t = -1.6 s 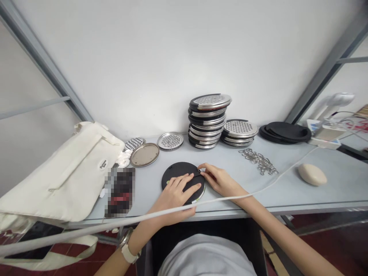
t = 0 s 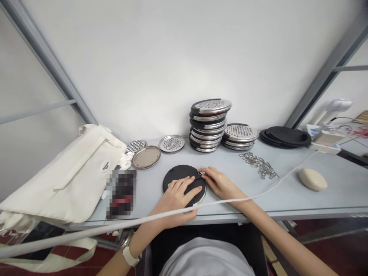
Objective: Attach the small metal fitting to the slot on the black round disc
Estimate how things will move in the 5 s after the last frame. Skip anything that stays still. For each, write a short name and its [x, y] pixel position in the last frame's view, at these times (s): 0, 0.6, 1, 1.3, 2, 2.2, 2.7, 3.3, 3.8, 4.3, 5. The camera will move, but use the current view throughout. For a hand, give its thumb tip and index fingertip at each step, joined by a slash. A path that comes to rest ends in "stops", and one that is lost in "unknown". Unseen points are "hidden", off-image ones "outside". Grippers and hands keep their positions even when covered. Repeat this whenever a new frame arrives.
right hand: [204, 176]/[197, 173] [205, 176]/[195, 173] [204, 176]/[195, 173] [204, 175]/[195, 173] [204, 176]/[197, 173] [204, 176]/[199, 174] [205, 175]/[197, 172] [206, 175]/[197, 173] [207, 172]/[205, 176] [204, 174]/[199, 174] [202, 172]/[200, 175]

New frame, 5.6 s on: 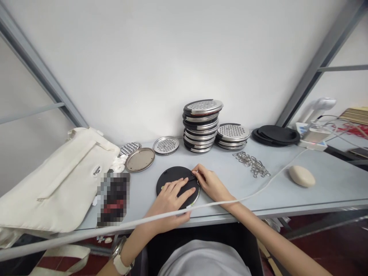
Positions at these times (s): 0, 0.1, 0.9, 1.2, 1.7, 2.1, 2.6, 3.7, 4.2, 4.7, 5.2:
right hand: [196, 172]/[195, 176] [195, 172]/[196, 176] [197, 179]/[195, 177] stops

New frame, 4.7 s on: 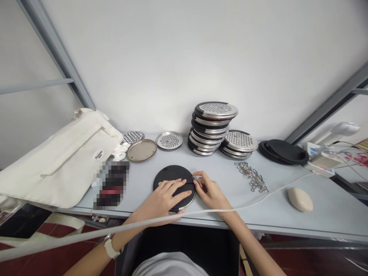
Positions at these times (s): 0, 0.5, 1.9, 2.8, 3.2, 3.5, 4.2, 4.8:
left hand: [182, 209]/[192, 192] [186, 205]/[192, 190] [183, 194]/[192, 187] stops
right hand: [195, 182]/[192, 177] [195, 182]/[193, 177] [198, 180]/[195, 180] [197, 181]/[198, 187] [197, 180]/[197, 183] [198, 179]/[196, 183] [197, 178]/[192, 178] [195, 182]/[191, 177]

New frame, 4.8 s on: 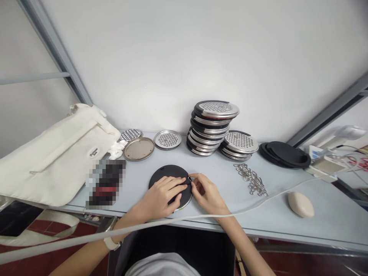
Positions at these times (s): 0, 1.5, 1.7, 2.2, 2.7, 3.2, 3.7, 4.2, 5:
right hand: [192, 183]/[188, 178] [193, 184]/[188, 178] [193, 183]/[188, 178] [193, 183]/[189, 178] [194, 183]/[187, 178] [195, 183]/[186, 177] [195, 181]/[192, 184] [195, 181]/[192, 184] [195, 182]/[189, 178]

